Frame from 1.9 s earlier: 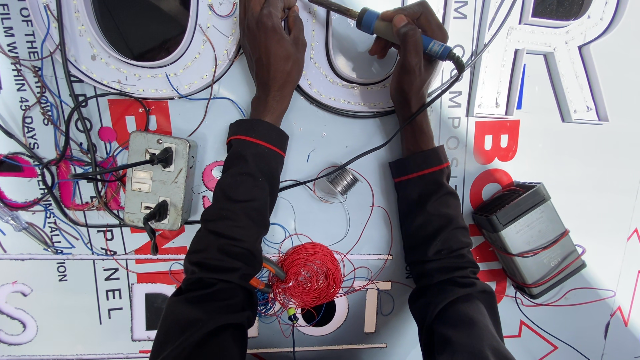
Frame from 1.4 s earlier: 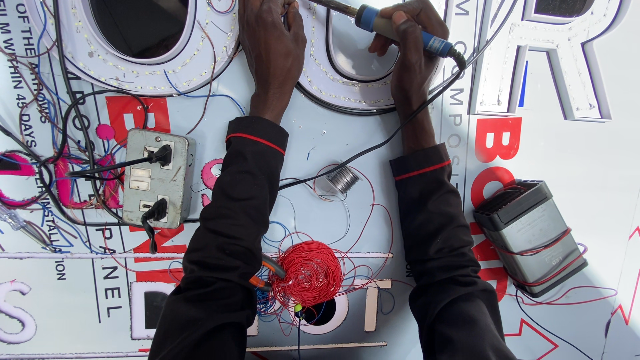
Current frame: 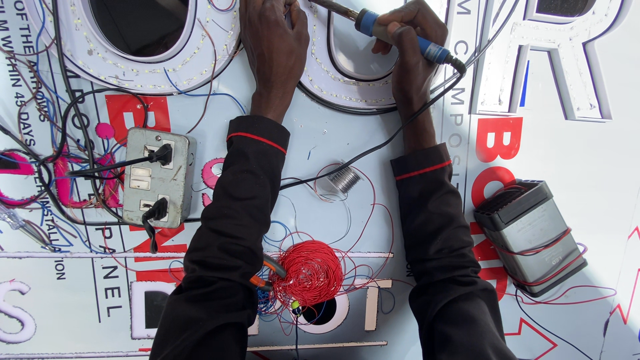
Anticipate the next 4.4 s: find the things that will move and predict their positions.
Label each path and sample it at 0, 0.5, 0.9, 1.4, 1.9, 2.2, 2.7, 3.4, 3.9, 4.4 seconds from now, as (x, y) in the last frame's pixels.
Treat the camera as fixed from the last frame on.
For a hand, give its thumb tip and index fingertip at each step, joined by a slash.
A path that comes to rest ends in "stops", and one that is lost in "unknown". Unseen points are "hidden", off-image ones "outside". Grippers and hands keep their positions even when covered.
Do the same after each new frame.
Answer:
blue-handled soldering iron: (379, 28) (373, 37) (366, 50) (375, 42) (368, 47) (370, 44) (367, 45) (368, 45) (368, 42) (373, 39)
right hand: (395, 23)/(382, 23) (380, 39)/(382, 29) (369, 62)/(371, 49) (378, 54)/(381, 41) (372, 59)/(373, 46) (373, 57)/(375, 43) (370, 59)/(371, 45) (372, 57)/(372, 44) (373, 54)/(375, 41) (379, 51)/(382, 39)

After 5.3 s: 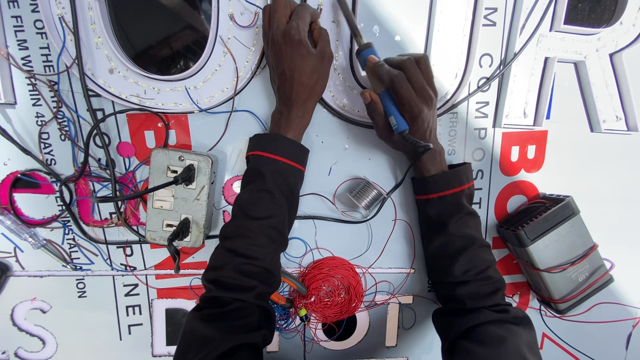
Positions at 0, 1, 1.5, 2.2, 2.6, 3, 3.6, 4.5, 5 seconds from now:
blue-handled soldering iron: (371, 65) (377, 62) (379, 63) (371, 226) (357, 258) (358, 266) (384, 195) (364, 273) (323, 256)
left hand: (308, 31)/(314, 29) (311, 36)/(317, 28) (311, 84)/(316, 60) (243, 251)/(251, 227) (153, 278)/(166, 266) (152, 273)/(138, 268) (208, 232)/(205, 226) (214, 274)/(222, 263) (308, 293)/(315, 264)
right hand: (368, 94)/(376, 62) (364, 93)/(379, 63) (365, 85)/(364, 65) (370, 247)/(365, 230) (347, 277)/(339, 268) (337, 282)/(326, 278) (341, 223)/(353, 209) (352, 288)/(333, 289) (333, 249)/(303, 265)

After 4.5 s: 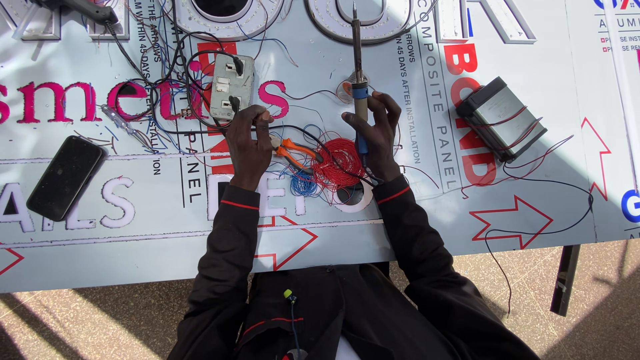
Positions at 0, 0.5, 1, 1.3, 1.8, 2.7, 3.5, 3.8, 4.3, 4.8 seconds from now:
blue-handled soldering iron: (360, 96) (333, 108) (307, 86) (329, 91) (377, 82) (381, 80) (380, 66) (390, 62) (454, 53) (455, 47)
grey metal double power socket box: (232, 87) (232, 87) (232, 87) (232, 87) (232, 87) (232, 87) (234, 85) (255, 78) (364, 65) (382, 57)
orange spool of solder wire: (347, 90) (347, 90) (347, 90) (347, 90) (347, 90) (347, 90) (351, 88) (355, 85) (419, 79) (430, 63)
left hand: (263, 114)/(267, 110) (326, 119)/(328, 110) (314, 88)/(318, 92) (330, 96)/(336, 103) (332, 121)/(354, 115) (318, 115)/(328, 109) (254, 106)/(213, 81) (270, 100)/(230, 72) (362, 92)/(349, 55) (352, 80)/(348, 61)
right hand: (355, 117)/(341, 114) (339, 121)/(319, 124) (376, 131)/(358, 122) (344, 138)/(350, 108) (366, 112)/(363, 100) (378, 105)/(391, 103) (349, 98)/(357, 86) (357, 89)/(366, 81) (422, 82)/(432, 66) (419, 86)/(428, 62)

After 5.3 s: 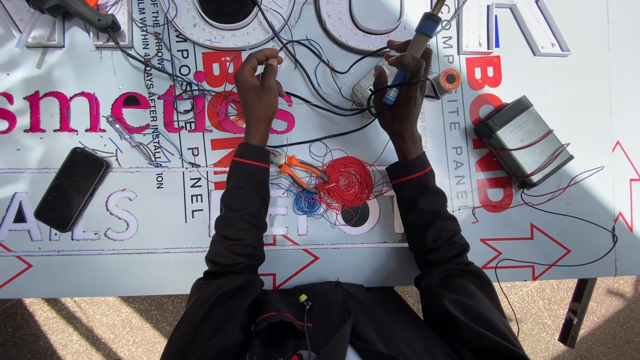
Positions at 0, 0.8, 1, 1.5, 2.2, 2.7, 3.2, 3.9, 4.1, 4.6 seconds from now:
blue-handled soldering iron: (425, 31) (350, 32) (350, 32) (358, 30) (386, 36) (374, 42) (369, 48) (355, 53) (357, 53) (361, 54)
short thin piece of wire: hidden hidden hidden hidden (191, 64) (238, 76) (226, 74) (240, 40) (243, 44) (262, 71)
left hand: (274, 58)/(277, 51) (321, 31)/(312, 19) (323, 30)/(321, 20) (298, 22)/(295, 13) (195, 59)/(190, 50) (238, 73)/(238, 56) (234, 78)/(231, 61) (235, 56)/(237, 39) (239, 60)/(247, 47) (260, 77)/(265, 72)
right hand: (379, 65)/(390, 61) (342, 87)/(331, 59) (341, 84)/(332, 58) (343, 78)/(337, 57) (360, 70)/(359, 63) (331, 85)/(353, 75) (334, 91)/(347, 80) (325, 94)/(335, 86) (326, 95)/(336, 86) (330, 95)/(340, 87)

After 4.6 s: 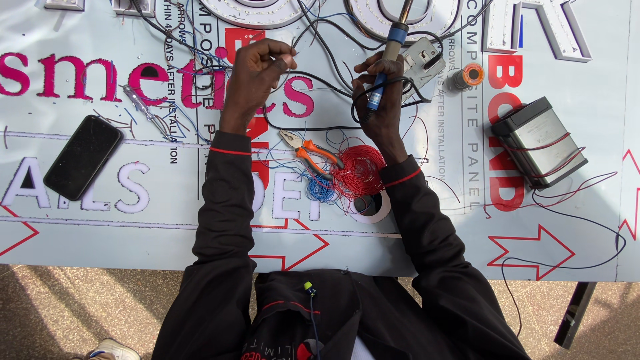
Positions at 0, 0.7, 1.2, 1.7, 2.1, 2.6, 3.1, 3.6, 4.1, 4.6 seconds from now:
blue-handled soldering iron: (395, 41) (389, 44) (391, 62) (521, 67) (528, 94) (565, 64) (559, 27) (588, 36) (570, 24) (622, 22)
short thin piece of wire: (291, 52) (310, 69) (341, 85) (332, 79) hidden hidden hidden hidden (527, 42) outside
left hand: (289, 58)/(294, 54) (312, 70)/(310, 69) (336, 77)/(338, 74) (327, 90)/(329, 77) (442, 112)/(460, 114) (574, 95)/(541, 106) (547, 59)/(522, 63) (583, 62)/(555, 67) (538, 39)/(541, 29) (540, 7)/outside
right hand: (359, 82)/(371, 72) (357, 80)/(365, 78) (350, 98)/(369, 93) (528, 113)/(528, 68) (523, 152)/(559, 84) (505, 143)/(522, 118) outside (587, 76)/(590, 59) (541, 47)/(566, 33) (588, 51)/(608, 34)

